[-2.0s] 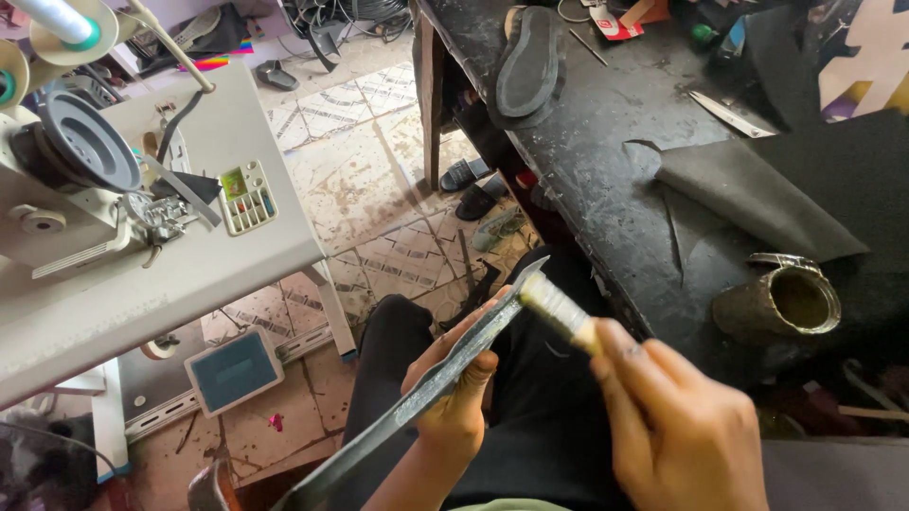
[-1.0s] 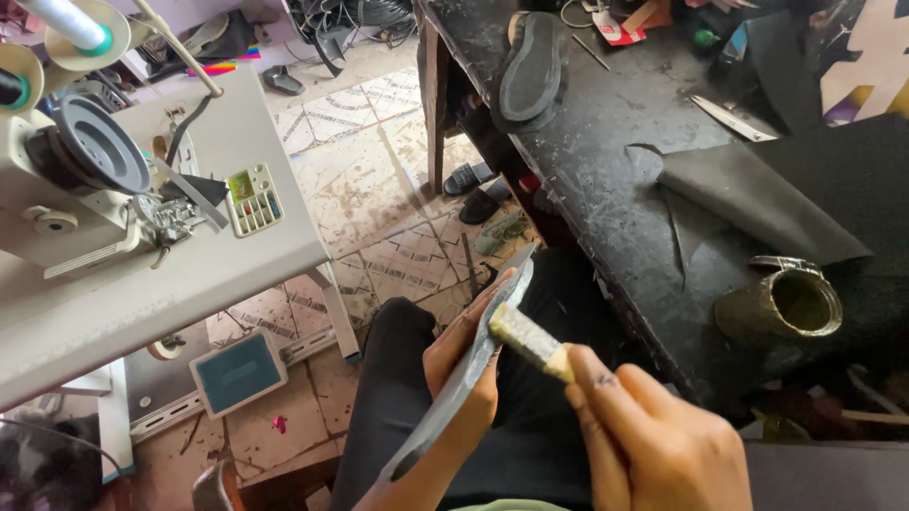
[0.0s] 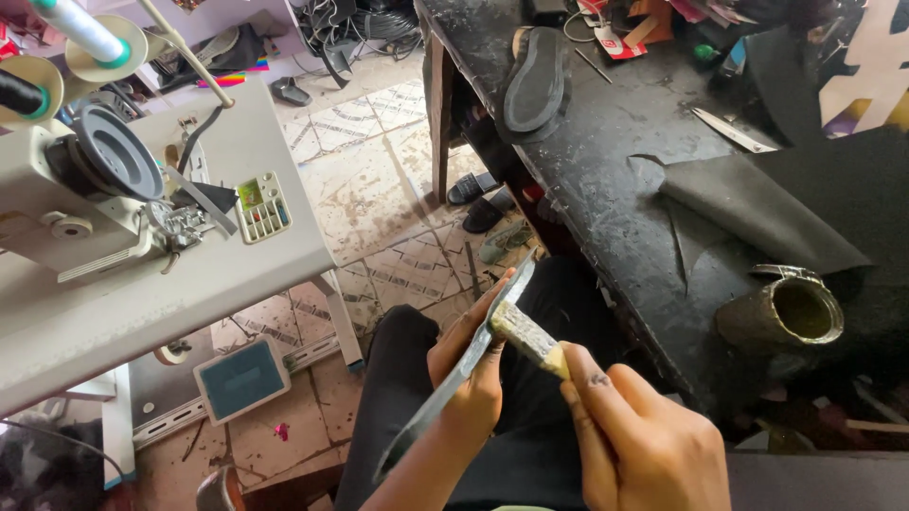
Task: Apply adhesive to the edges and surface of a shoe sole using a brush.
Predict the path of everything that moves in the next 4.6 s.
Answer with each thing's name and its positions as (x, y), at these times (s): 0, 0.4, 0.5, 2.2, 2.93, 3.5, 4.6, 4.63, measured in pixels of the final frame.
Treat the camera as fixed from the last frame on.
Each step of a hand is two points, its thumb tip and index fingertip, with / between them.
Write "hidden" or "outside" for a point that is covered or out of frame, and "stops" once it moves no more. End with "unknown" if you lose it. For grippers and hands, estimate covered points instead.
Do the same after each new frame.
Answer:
black shoe sole: (466, 365) (457, 364) (456, 371) (558, 304) (599, 332) (596, 336) (589, 319) (590, 318)
wooden-handled glue brush: (568, 369) (575, 344) (589, 319) hidden (825, 292) outside hidden hidden
left hand: (508, 322)/(504, 280) (501, 333)/(495, 298) (501, 336)/(497, 302) (545, 306)/(557, 280) (594, 336)/(597, 317) (591, 335)/(597, 316) (582, 334)/(585, 306) (581, 331)/(585, 305)
right hand: (578, 384)/(574, 338) (585, 361)/(580, 323) (591, 341)/(585, 309) unknown

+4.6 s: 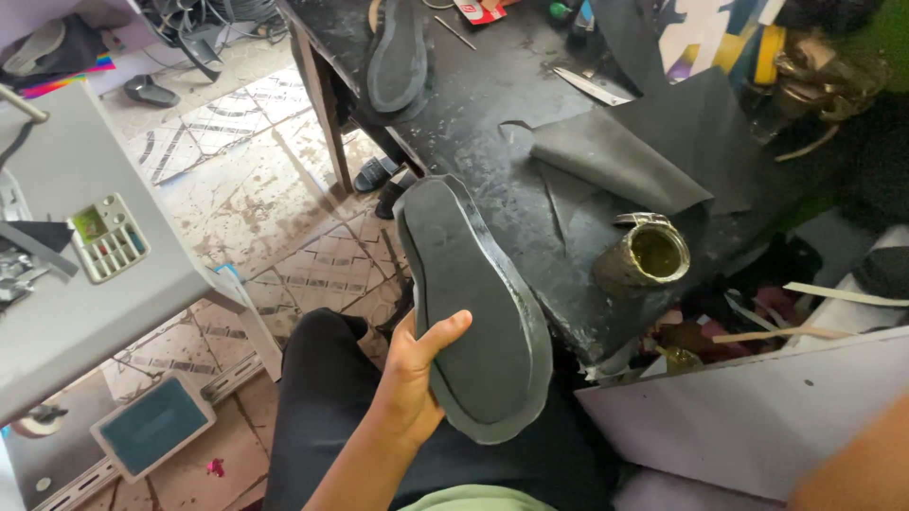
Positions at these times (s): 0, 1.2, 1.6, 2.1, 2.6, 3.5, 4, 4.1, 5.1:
black shoe sole: (472, 305) (449, 295) (444, 291) (419, 277) (418, 281) (439, 283) (413, 297) (423, 295) (501, 302)
wooden-handled glue brush: hidden (606, 334) (590, 337) (592, 351) (601, 355) (604, 310) (792, 251) (837, 236) (682, 248)
left hand: (461, 320)/(469, 293) (435, 323)/(451, 301) (432, 327)/(448, 303) (424, 327)/(434, 296) (426, 337)/(434, 298) (444, 347)/(451, 310) (413, 326)/(428, 271) (412, 307)/(438, 273) (488, 302)/(499, 282)
right hand: (861, 180)/(814, 191) (576, 337)/(598, 317) (554, 336)/(580, 319) (558, 333)/(584, 320) (568, 337)/(597, 326) (561, 307)/(589, 293) unknown

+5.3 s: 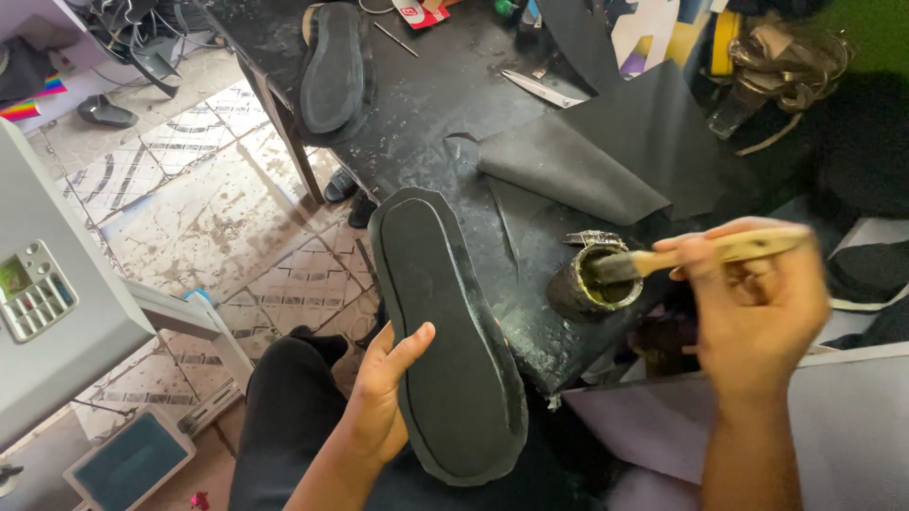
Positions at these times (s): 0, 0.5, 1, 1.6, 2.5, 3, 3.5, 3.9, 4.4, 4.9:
black shoe sole: (446, 335) (439, 346) (435, 355) (418, 361) (413, 366) (383, 356) (395, 371) (406, 380) (387, 388) (371, 380)
wooden-handled glue brush: (689, 254) (680, 281) (638, 310) (548, 372) (542, 374) (530, 398) (578, 429) (519, 377) (512, 411) (576, 443)
left hand: (424, 331)/(447, 310) (415, 327)/(458, 312) (409, 333)/(451, 312) (390, 353)/(433, 337) (388, 369)/(428, 349) (370, 357)/(416, 326) (379, 373)/(400, 333) (382, 361)/(418, 333) (374, 361)/(414, 330) (323, 338)/(379, 299)
right hand: (675, 248)/(698, 238) (720, 254)/(713, 264) unknown

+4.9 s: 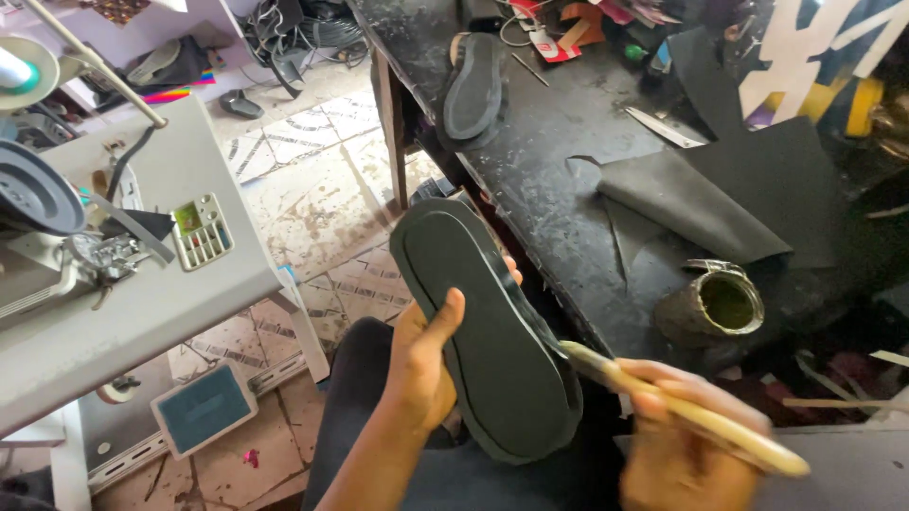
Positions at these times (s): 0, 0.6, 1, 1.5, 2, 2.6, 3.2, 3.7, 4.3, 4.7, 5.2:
black shoe sole: (486, 329) (503, 362) (485, 338) (463, 322) (463, 321) (457, 318) (459, 315) (461, 312) (452, 315) (430, 305) (432, 305)
wooden-handled glue brush: (668, 402) (673, 382) (664, 383) (615, 396) (621, 351) (609, 363) (639, 361) (610, 331) (685, 369) (633, 373) (730, 370)
left hand: (457, 285)/(496, 266) (481, 325)/(483, 301) (481, 332)/(481, 307) (461, 321)/(463, 292) (455, 327)/(462, 299) (460, 332)/(465, 300) (460, 333)/(466, 301) (463, 337)/(468, 302) (450, 325)/(457, 296) (431, 316)/(436, 288) (421, 311)/(429, 284)
right hand: (640, 386)/(675, 378) (664, 368)/(693, 360) (651, 370)/(678, 360) (594, 381)/(617, 366) (601, 353)/(629, 340) (587, 354)/(614, 336) (609, 348)/(640, 335) (598, 330)/(631, 317) (650, 356)/(687, 351) (618, 364)/(639, 348) (738, 358)/(748, 349)

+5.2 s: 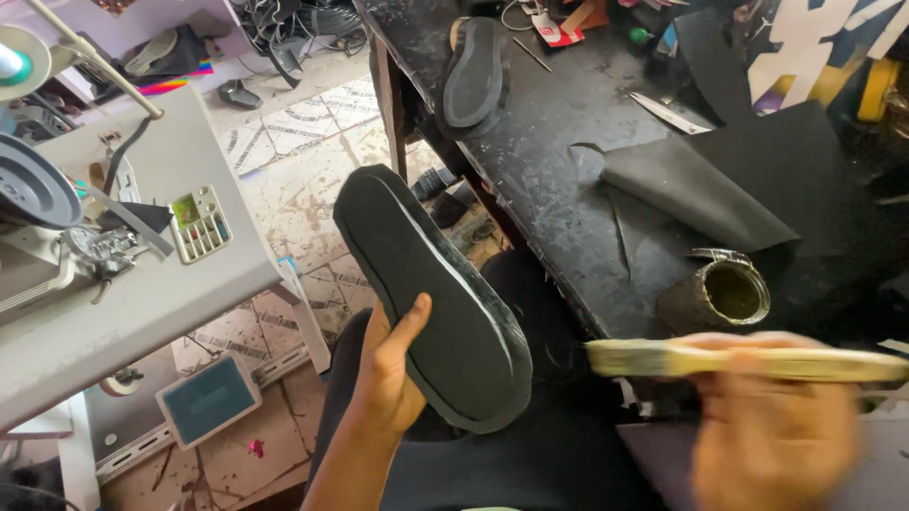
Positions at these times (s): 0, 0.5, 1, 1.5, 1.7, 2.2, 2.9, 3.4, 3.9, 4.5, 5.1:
black shoe sole: (433, 298) (449, 307) (460, 304) (495, 311) (496, 314) (500, 318) (501, 320) (501, 318) (493, 303) (498, 295) (506, 298)
wooden-handled glue brush: (739, 362) outside (736, 279) (728, 276) (744, 284) (747, 281) (742, 275) (746, 279) (812, 286) (770, 319) (776, 386)
left hand: (422, 304)/(430, 276) (439, 311)/(436, 266) (448, 318)/(454, 303) (478, 327)/(489, 311) (480, 331)/(487, 310) (496, 361)/(498, 320) (498, 375)/(488, 308) (496, 369)/(491, 309) (474, 348)/(485, 311) (492, 333)/(490, 292) (513, 342)/(505, 297)
right hand: (747, 351)/(757, 341) outside (730, 271)/(732, 274) (716, 277)/(719, 277) (728, 279)/(728, 281) (733, 274)/(733, 279) (724, 278)/(735, 276) (729, 277)/(737, 276) (793, 275)/(791, 285) (834, 313)/(801, 321) (750, 390)/(759, 376)

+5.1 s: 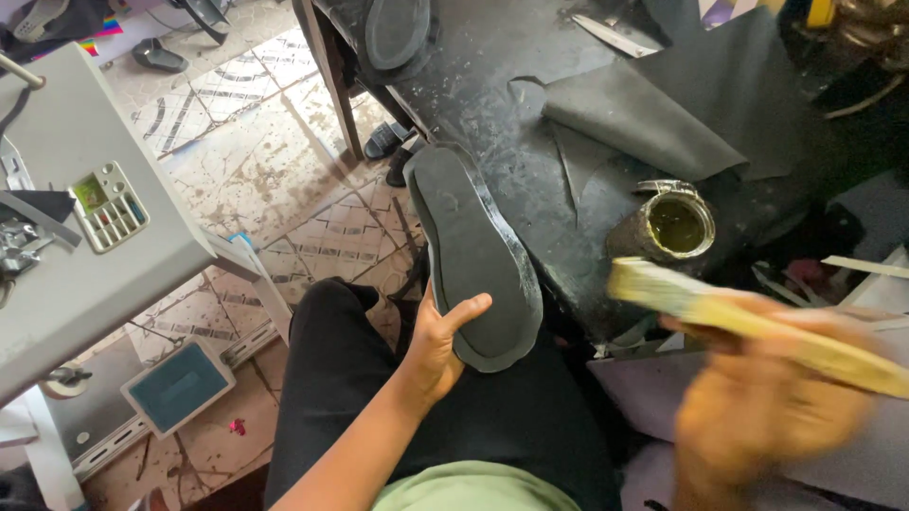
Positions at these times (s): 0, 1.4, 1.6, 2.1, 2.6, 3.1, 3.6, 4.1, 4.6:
black shoe sole: (473, 255) (447, 247) (446, 248) (443, 251) (437, 251) (430, 252) (443, 255) (444, 259) (433, 255)
wooden-handled glue brush: (753, 324) (585, 302) (567, 304) (566, 309) (554, 316) (541, 323) (557, 287) (546, 316) (534, 331)
left hand: (483, 301)/(473, 254) (447, 285)/(447, 250) (446, 285)/(447, 255) (440, 285)/(445, 255) (432, 284)/(438, 256) (428, 282)/(433, 257) (438, 289)/(445, 263) (433, 287)/(444, 269) (426, 281)/(436, 266)
right hand: (725, 330)/(735, 314) (577, 299)/(596, 286) (559, 301)/(578, 291) (561, 311)/(576, 294) (551, 319)/(565, 301) (542, 325)/(556, 312) (541, 286)/(571, 272) (529, 320)/(556, 303) (510, 330)/(536, 318)

